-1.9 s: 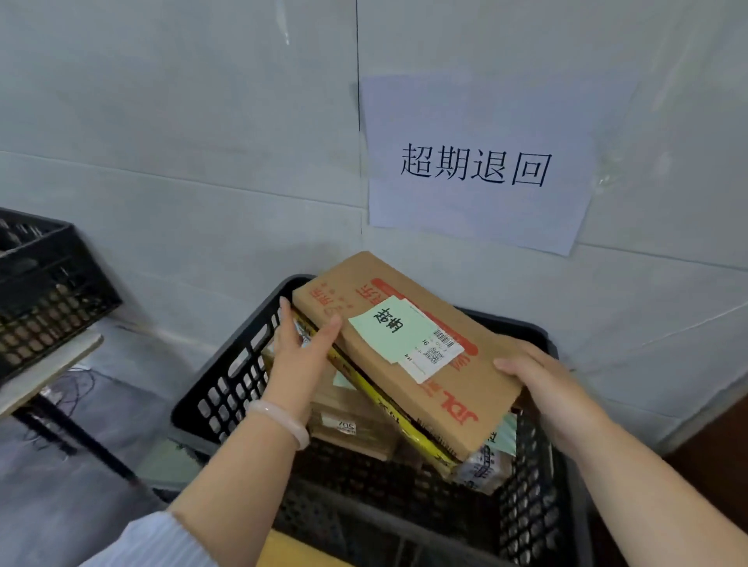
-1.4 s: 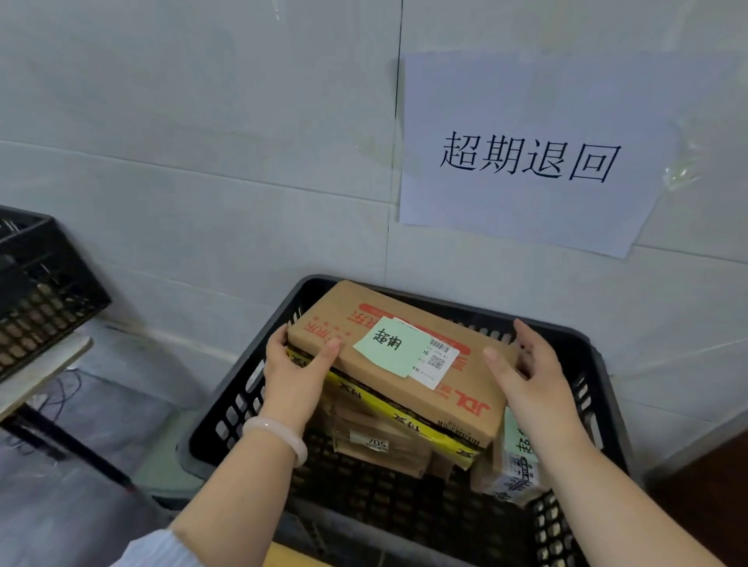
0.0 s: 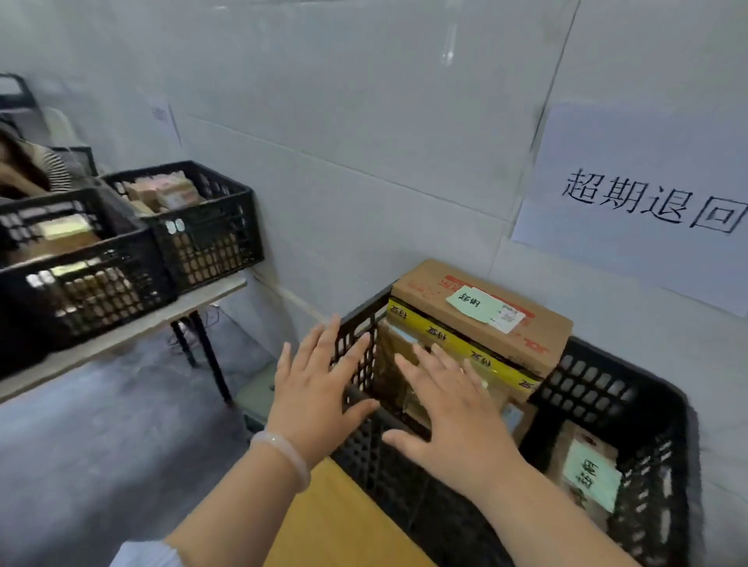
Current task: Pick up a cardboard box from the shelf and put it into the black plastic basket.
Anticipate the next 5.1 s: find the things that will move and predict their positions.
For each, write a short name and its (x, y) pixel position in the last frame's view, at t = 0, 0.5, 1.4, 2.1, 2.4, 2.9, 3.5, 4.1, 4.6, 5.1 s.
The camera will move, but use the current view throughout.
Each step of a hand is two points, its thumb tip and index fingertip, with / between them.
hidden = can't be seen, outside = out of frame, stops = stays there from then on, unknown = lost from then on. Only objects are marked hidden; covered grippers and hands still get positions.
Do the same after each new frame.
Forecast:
left hand: (380, 392)/(366, 324) outside unknown
right hand: (379, 426)/(396, 343) outside unknown

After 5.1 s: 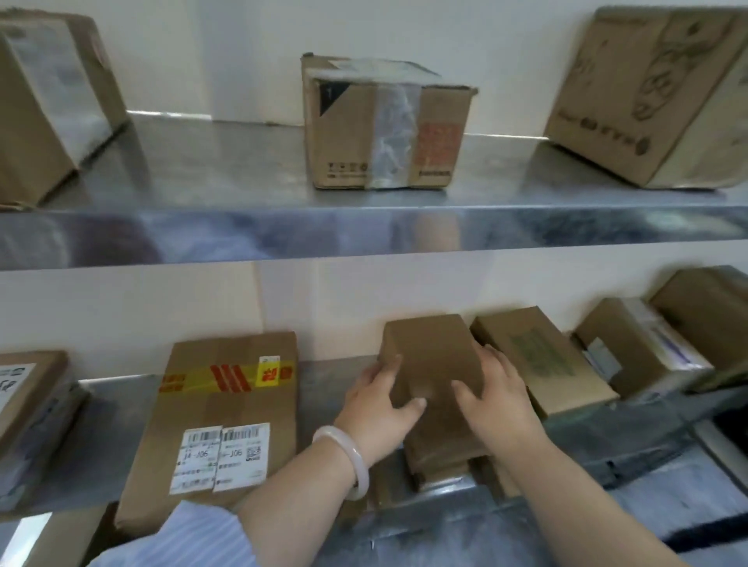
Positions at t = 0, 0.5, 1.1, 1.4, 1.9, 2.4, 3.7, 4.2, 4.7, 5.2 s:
plain cardboard box with green note: (435, 386) (443, 382) (434, 364) (448, 359) (443, 360) (448, 354) hidden hidden hidden hidden
left hand: (424, 392)/(398, 349) (459, 396)/(413, 354) (489, 379)/(401, 346) (479, 369)/(411, 340) (482, 373)/(406, 330) (458, 382)/(403, 340) unknown
right hand: (453, 377)/(474, 335) (485, 388)/(484, 360) (499, 375)/(474, 352) (508, 344)/(492, 343) (514, 343)/(474, 345) (490, 365)/(487, 324) unknown

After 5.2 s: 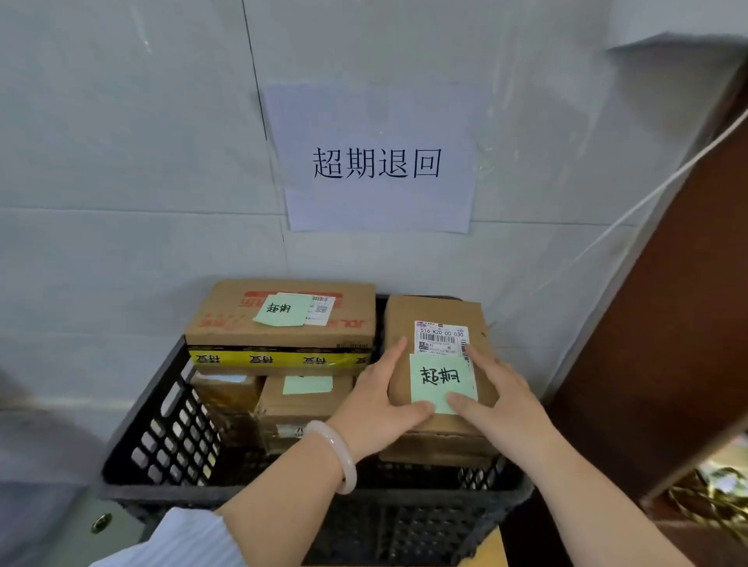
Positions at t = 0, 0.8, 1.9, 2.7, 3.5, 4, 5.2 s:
plain cardboard box with green note: (438, 374) (413, 383) (416, 383) hidden hidden hidden hidden
left hand: (438, 409)/(413, 332) (408, 402)/(396, 357) (345, 453)/(338, 382) unknown
right hand: (444, 395)/(462, 339) (414, 417)/(434, 355) (354, 482)/(349, 392) unknown

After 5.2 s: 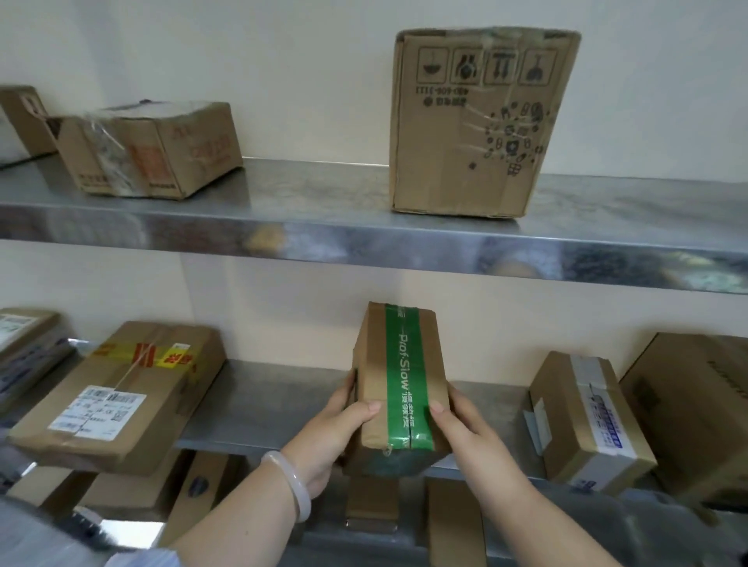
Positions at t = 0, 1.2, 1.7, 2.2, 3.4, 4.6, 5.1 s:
cardboard box with green tape: (397, 386) (351, 401) (340, 403) stops
small cardboard box with blue note: (588, 421) (588, 421) (588, 421) (588, 421) (571, 408) (540, 378) (549, 386)
left hand: (388, 397)/(373, 373) (339, 410)/(319, 364) (442, 386)/(422, 314) (563, 448)/(559, 372) (636, 413)/(573, 383) (591, 396)/(537, 374) (590, 399)/(543, 368)
right hand: (426, 402)/(423, 378) (364, 439)/(375, 380) (482, 418)/(506, 361) (571, 467)/(621, 415) (654, 417)/(609, 405) (611, 411)/(597, 374) (605, 425)/(608, 368)

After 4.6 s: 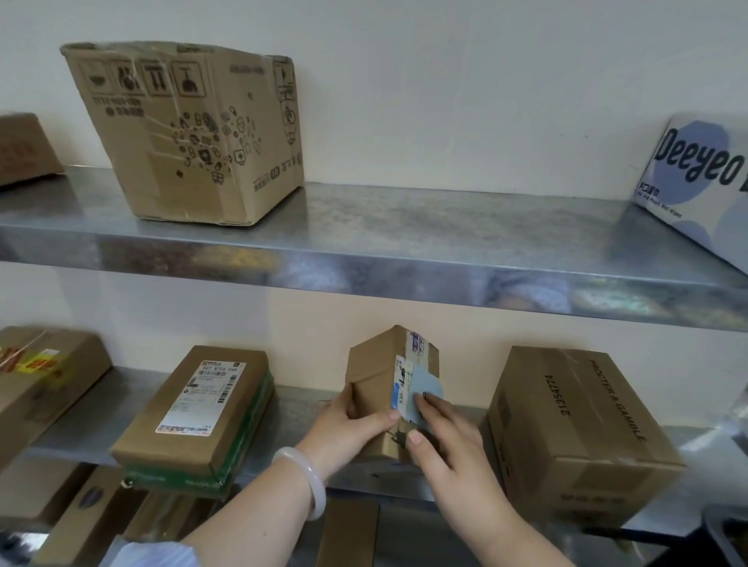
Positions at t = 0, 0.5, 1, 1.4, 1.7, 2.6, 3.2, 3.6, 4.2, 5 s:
small cardboard box with blue note: (393, 392) (395, 400) (349, 396) (344, 385) (382, 402) hidden hidden hidden hidden hidden
left hand: (401, 410)/(375, 387) (390, 413)/(376, 381) (340, 421)/(324, 384) (335, 408)/(323, 370) (365, 427)/(366, 379) unknown
right hand: (411, 426)/(414, 388) (401, 440)/(422, 382) (363, 439)/(384, 374) (354, 438)/(374, 377) (378, 461)/(424, 406) unknown

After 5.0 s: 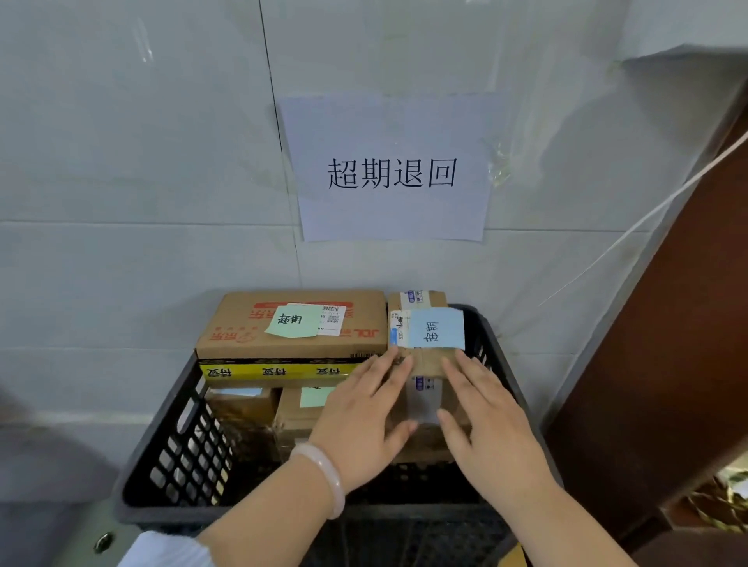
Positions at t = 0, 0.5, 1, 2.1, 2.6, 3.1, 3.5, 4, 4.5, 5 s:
left hand: (417, 415)/(409, 348) (349, 433)/(336, 364) outside unknown
right hand: (435, 408)/(444, 353) (351, 457)/(353, 371) outside unknown

